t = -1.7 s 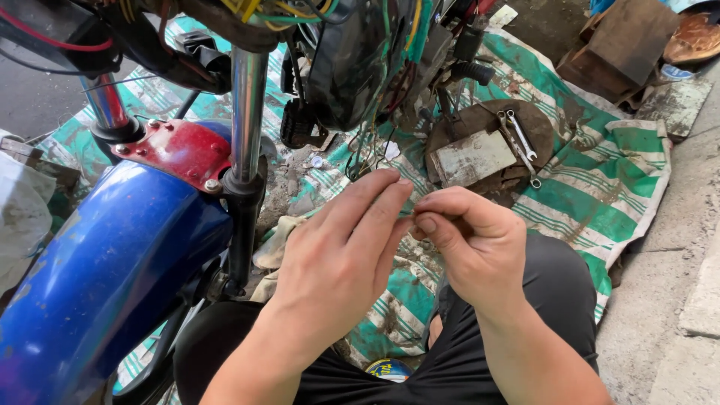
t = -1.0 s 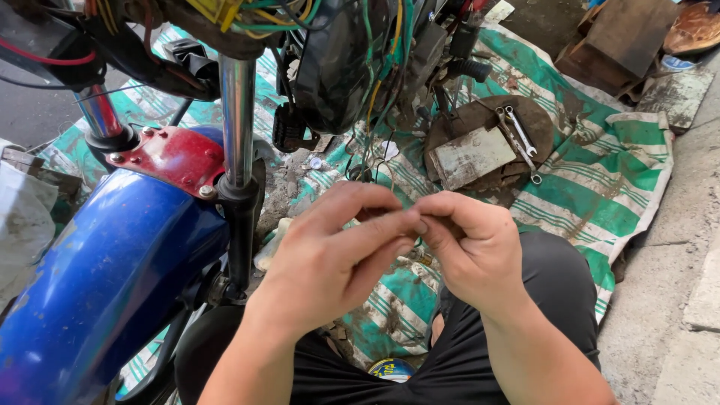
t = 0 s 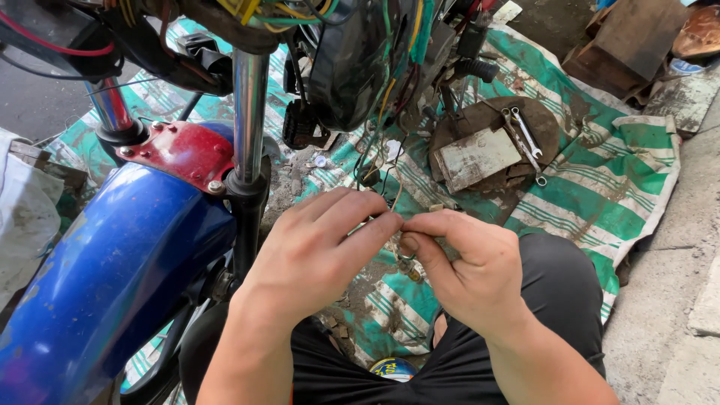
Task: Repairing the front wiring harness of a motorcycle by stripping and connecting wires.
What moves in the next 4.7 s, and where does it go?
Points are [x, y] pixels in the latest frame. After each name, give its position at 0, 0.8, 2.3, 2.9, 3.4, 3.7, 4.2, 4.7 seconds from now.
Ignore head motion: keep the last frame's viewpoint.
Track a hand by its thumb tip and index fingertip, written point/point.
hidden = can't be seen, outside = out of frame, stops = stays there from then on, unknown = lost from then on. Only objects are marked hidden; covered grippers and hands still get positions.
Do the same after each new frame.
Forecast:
green wire with small bulb socket: [401, 227] [401, 223] [404, 232] [399, 222] [406, 224] [404, 217] [401, 213] [409, 227]
left hand: [383, 236]/[392, 216] [385, 233]/[399, 213] [392, 230]/[398, 218] [388, 220]/[398, 210] [390, 226]/[403, 217] [385, 221]/[395, 209] [384, 216]/[392, 204] [397, 224]/[405, 221]
right hand: [411, 242]/[407, 229] [408, 234]/[413, 224] [419, 242]/[414, 234] [404, 230]/[408, 225] [418, 234]/[409, 230] [425, 228]/[420, 200] [410, 230]/[413, 211] [429, 228]/[408, 235]

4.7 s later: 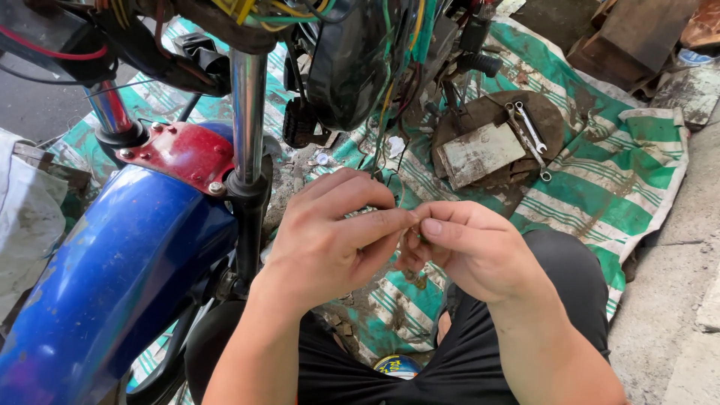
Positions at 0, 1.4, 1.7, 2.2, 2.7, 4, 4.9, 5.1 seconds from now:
green wire with small bulb socket: [412, 225] [402, 219] [405, 225] [414, 233] [400, 227] [396, 220] [358, 207] [348, 208]
left hand: [400, 222]/[409, 219] [390, 219]/[397, 211] [397, 218]/[403, 216] [399, 224]/[405, 228] [376, 226]/[353, 223] [385, 232]/[380, 221] [367, 220]/[354, 196] [352, 210]/[352, 175]
right hand: [432, 225]/[411, 232] [407, 236]/[417, 222] [417, 230]/[410, 223] [419, 242]/[413, 235] [409, 231]/[415, 224] [409, 229]/[410, 221] [434, 218]/[420, 194] [458, 171]/[449, 160]

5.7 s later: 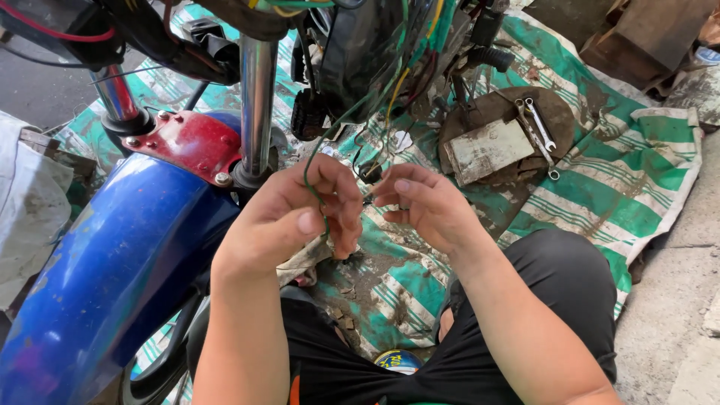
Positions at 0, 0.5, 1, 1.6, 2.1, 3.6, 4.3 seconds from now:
green wire with small bulb socket: [322, 209] [352, 213] [397, 223] [417, 250] [453, 262] [469, 233] [456, 220]
red and black sleeved wire: [414, 92] [426, 123] [456, 125] [483, 121] [486, 122] [467, 125] [472, 118]
left hand: [318, 218]/[351, 195] [339, 178]/[387, 199] [452, 245]/[444, 191] [473, 242]/[479, 212] [467, 236]/[474, 214] [455, 223]/[471, 203] [447, 220]/[460, 196]
right hand: [403, 185]/[388, 175] [419, 233]/[411, 233] [454, 227]/[457, 234] [492, 245]/[487, 255] [504, 248]/[486, 257] [489, 241]/[469, 245] [468, 244]/[470, 231]

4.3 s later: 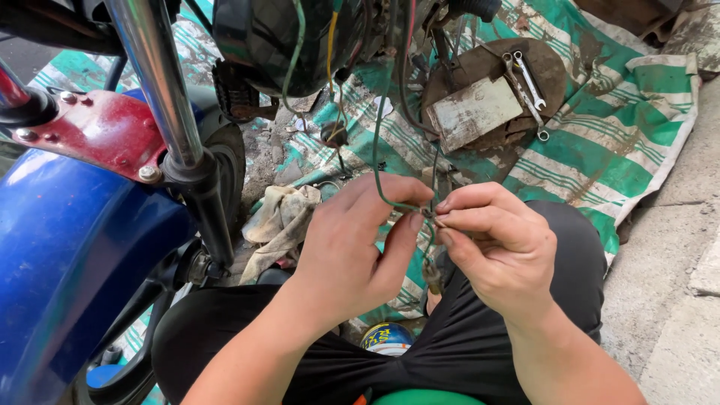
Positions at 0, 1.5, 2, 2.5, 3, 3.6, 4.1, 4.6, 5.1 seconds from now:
orange and black wire stripper: [362, 398] [362, 398] [362, 398] [362, 398] [362, 398] [362, 398] [274, 392] [443, 241] [507, 248]
green wire with small bulb socket: [425, 214] [422, 215] [425, 215] [420, 202] [407, 196] [390, 173] [374, 159] [369, 169] [377, 218]
red and black sleeved wire: [405, 110] [394, 119] [404, 123] [390, 111] [404, 106] [403, 75] [394, 61] [404, 72] [424, 105]
left hand: [413, 217]/[425, 191] [410, 223]/[419, 177] [413, 217]/[438, 190] [408, 214]/[414, 160] [408, 208]/[405, 204] [393, 188]/[392, 178] [372, 175]/[380, 162] [356, 184]/[366, 172] [363, 227]/[383, 224]
right hand: [442, 237]/[444, 224] [435, 233]/[440, 224] [439, 231]/[445, 221] [455, 209]/[440, 205] [423, 217]/[417, 206] [329, 404]/[319, 399] [329, 399]/[312, 388] [489, 238]/[447, 229] [549, 212]/[497, 213]

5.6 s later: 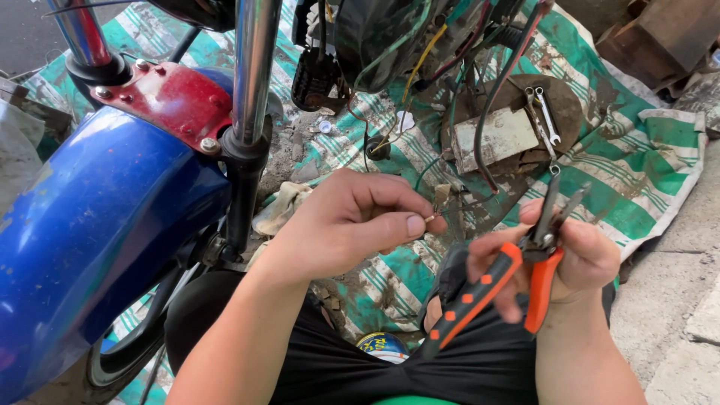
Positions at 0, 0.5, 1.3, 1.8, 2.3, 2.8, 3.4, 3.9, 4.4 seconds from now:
orange and black wire stripper: [531, 253] [514, 254] [483, 255] [475, 252] [461, 250] [460, 250] [464, 250] [502, 256] [575, 333]
green wire with small bulb socket: [432, 218] [424, 201] [415, 208] [427, 218] [428, 233] [427, 233] [428, 234] [413, 234] [381, 295]
red and black sleeved wire: [484, 115] [472, 105] [470, 102] [482, 114] [480, 112] [480, 112] [477, 112] [453, 109] hidden
left hand: [414, 226]/[432, 226] [414, 214]/[430, 205] [403, 235]/[415, 209] [415, 255]/[433, 215] [422, 259]/[444, 235] [422, 258]/[444, 229] [422, 258]/[447, 232] [402, 253]/[423, 211] [361, 283]/[375, 276]
right hand: [568, 230]/[525, 213] outside [569, 313]/[468, 251] [549, 309]/[460, 245] [529, 308]/[457, 233] [528, 308]/[459, 231] [520, 305]/[459, 233] [577, 310]/[487, 239] [652, 357]/[528, 318]

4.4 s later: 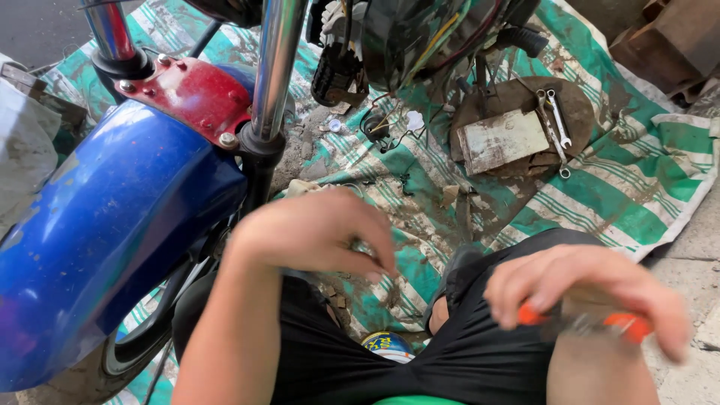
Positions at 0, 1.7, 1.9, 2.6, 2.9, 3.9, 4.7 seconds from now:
yellow wire: [433, 47] [433, 47] [433, 47] [433, 47] [444, 48] [444, 52] [453, 50]
left hand: [370, 274]/[384, 268] [356, 138]/[370, 126] [350, 142]/[362, 130] [363, 145]/[375, 143] [377, 162]/[389, 163] [370, 189]/[378, 190] [371, 195]/[378, 197]
right hand: [662, 346]/[537, 308] outside [398, 294]/[377, 291] [436, 182]/[415, 167] [442, 165]/[437, 148] [433, 185]/[431, 178] [428, 192]/[406, 164]

